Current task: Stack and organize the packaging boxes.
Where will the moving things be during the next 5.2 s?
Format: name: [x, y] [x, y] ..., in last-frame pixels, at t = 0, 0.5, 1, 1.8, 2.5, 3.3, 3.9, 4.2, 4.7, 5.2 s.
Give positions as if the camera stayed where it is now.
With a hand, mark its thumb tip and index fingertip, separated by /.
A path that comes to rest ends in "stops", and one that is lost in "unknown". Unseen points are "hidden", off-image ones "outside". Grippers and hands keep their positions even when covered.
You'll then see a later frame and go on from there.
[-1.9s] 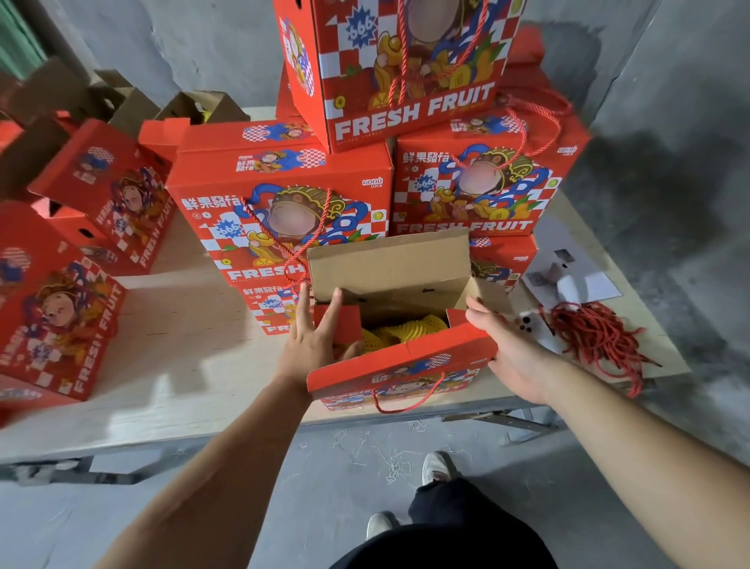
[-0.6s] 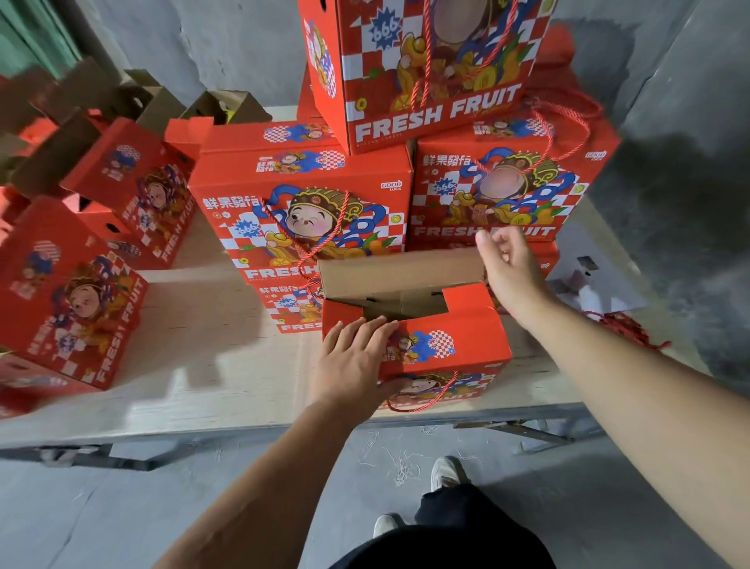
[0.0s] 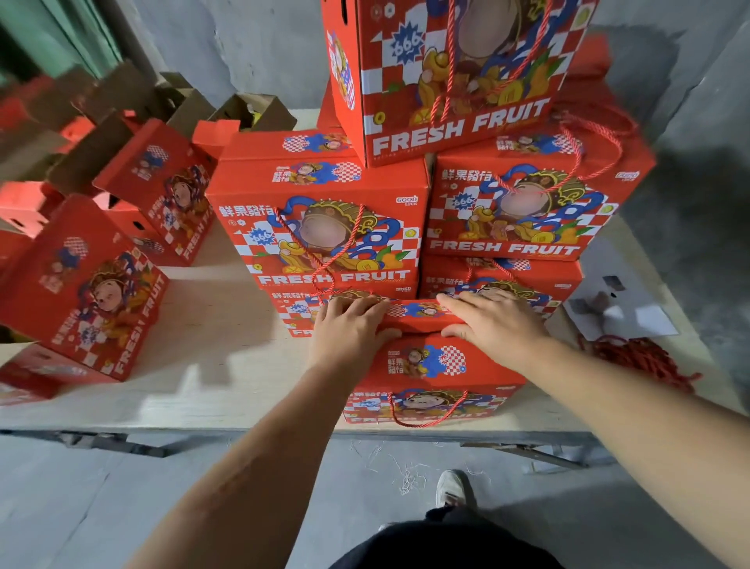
left hand: [397, 329]/[385, 298] [407, 341]/[388, 295] [413, 399]/[392, 339] [413, 399]/[383, 336] [411, 399]/[386, 338] [396, 353]/[378, 315] [403, 336]/[382, 292] [406, 335]/[380, 299] [395, 310]/[369, 320] [383, 332]/[375, 300]
right hand: [443, 335]/[442, 296] [441, 339]/[437, 290] [448, 330]/[444, 297] [445, 331]/[436, 292] [444, 322]/[446, 290] [443, 337]/[447, 287] [429, 376]/[436, 351] [420, 415]/[440, 342] [435, 405]/[460, 340] [447, 406]/[464, 341]

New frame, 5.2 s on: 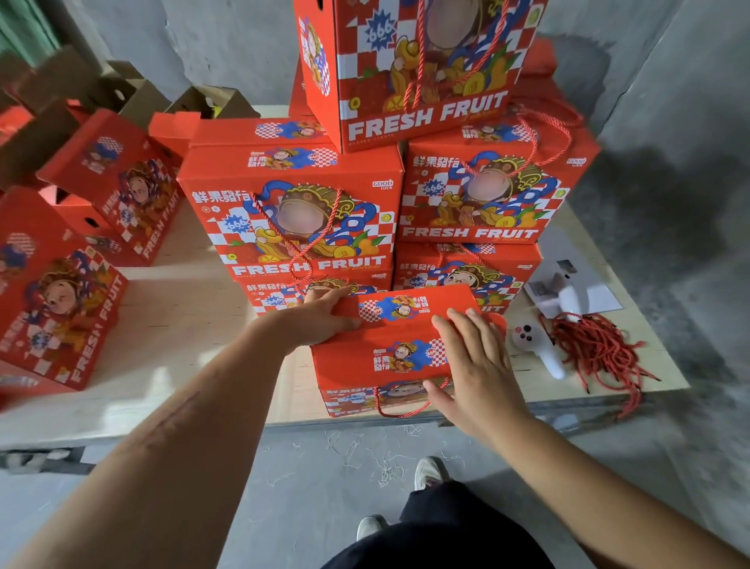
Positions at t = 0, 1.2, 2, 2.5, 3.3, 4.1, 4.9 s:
left hand: [363, 317]/[353, 287] [408, 378]/[366, 323] [406, 355]/[371, 344] [379, 347]/[408, 293] [398, 349]/[403, 291] [394, 339]/[367, 330] [395, 353]/[371, 331]
right hand: [428, 382]/[441, 319] [406, 383]/[421, 294] [413, 404]/[443, 341] [421, 405]/[439, 333] [430, 404]/[444, 342] [414, 394]/[427, 304] [408, 397]/[432, 302]

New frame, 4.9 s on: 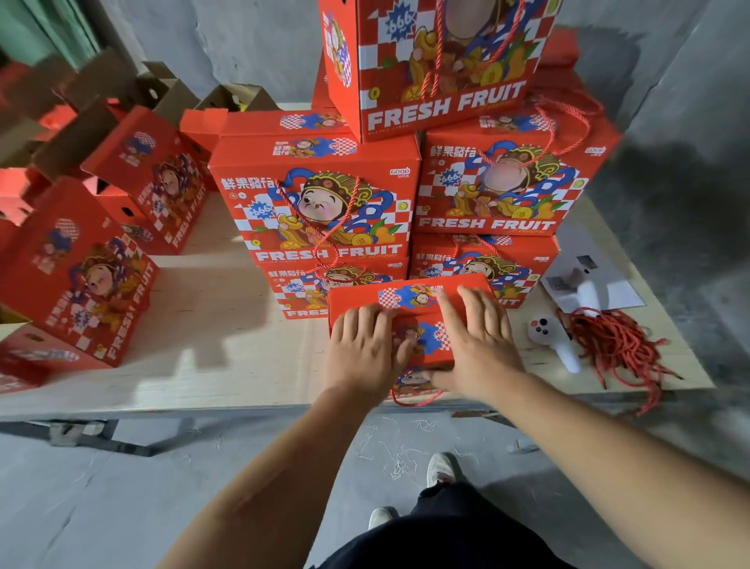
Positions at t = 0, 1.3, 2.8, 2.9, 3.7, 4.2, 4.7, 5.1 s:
left hand: [408, 338]/[386, 316] [397, 365]/[374, 313] [400, 317]/[374, 301] [423, 353]/[393, 318] [422, 372]/[389, 313] [424, 363]/[390, 295] [405, 361]/[372, 302] [399, 362]/[373, 308]
right hand: [420, 380]/[446, 290] [455, 362]/[468, 306] [462, 304]/[471, 275] [461, 302]/[471, 275] [459, 292]/[461, 266] [460, 308]/[466, 273] [430, 342]/[436, 294] [423, 356]/[448, 295]

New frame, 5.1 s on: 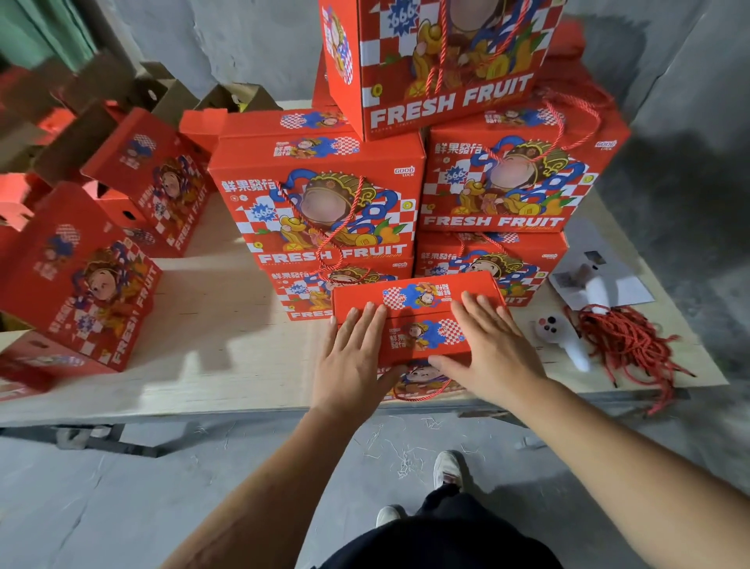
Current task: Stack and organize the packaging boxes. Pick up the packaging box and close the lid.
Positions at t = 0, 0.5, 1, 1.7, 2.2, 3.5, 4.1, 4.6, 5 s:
red fruit gift box with rope handles: [422, 332] [421, 335] [430, 369] [473, 384] [569, 316] outside outside [695, 25] outside
left hand: [406, 364]/[379, 309] [375, 317]/[340, 284] [387, 331]/[398, 346] [494, 256]/[493, 223] [525, 265]/[504, 249] unknown
right hand: [431, 358]/[455, 296] [439, 352]/[483, 349] [483, 348]/[481, 357] [500, 156]/[471, 189] [637, 63]/[597, 92] outside outside outside outside

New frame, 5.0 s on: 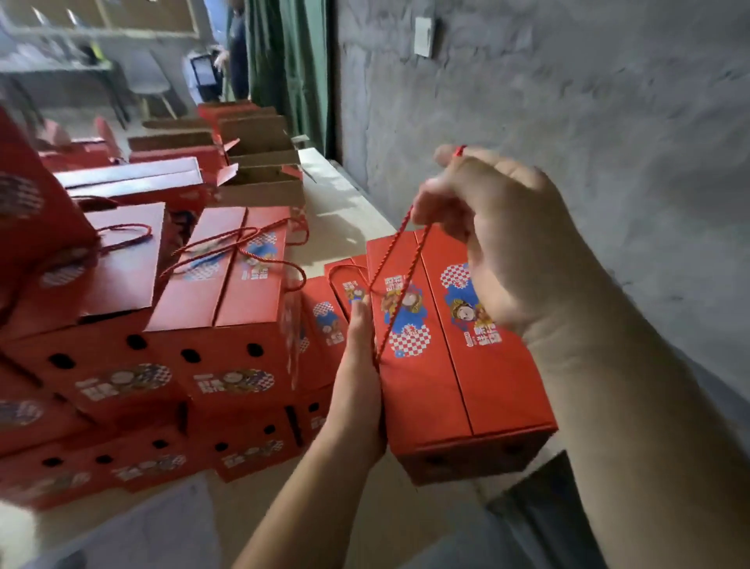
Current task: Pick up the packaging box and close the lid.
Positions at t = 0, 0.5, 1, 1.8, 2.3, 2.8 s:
red fruit gift box with rope handles: [451, 352] [399, 246] [413, 227] [140, 354] hidden hidden
left hand: [385, 300]/[415, 298] [349, 240]/[339, 238] [357, 234]/[338, 220] outside outside outside
right hand: [430, 189]/[409, 186] [371, 235]/[373, 203] [375, 242]/[378, 217] outside outside outside

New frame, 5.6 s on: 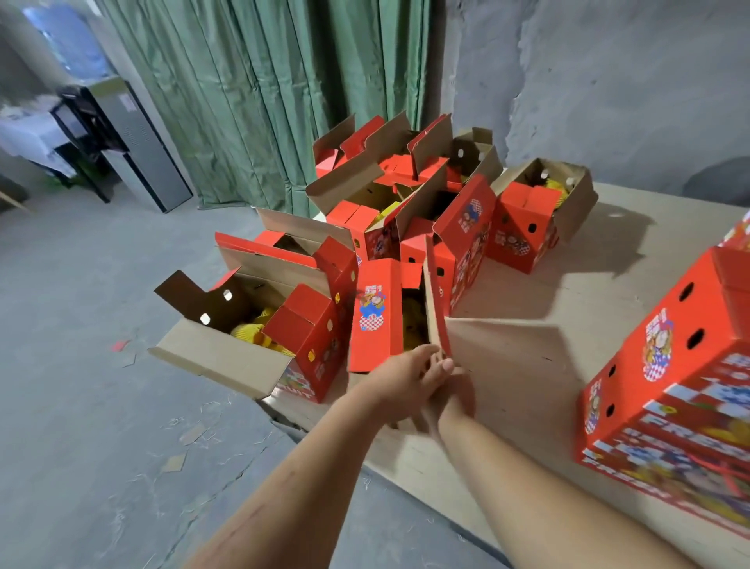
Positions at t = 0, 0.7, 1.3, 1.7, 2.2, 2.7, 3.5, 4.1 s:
red fruit gift box with rope handles: [396, 328] [471, 414] outside outside outside outside outside outside
left hand: [452, 361]/[446, 357] [424, 455]/[430, 369] outside outside outside outside outside outside
right hand: [462, 373]/[461, 372] [535, 432]/[541, 412] outside outside outside outside outside outside

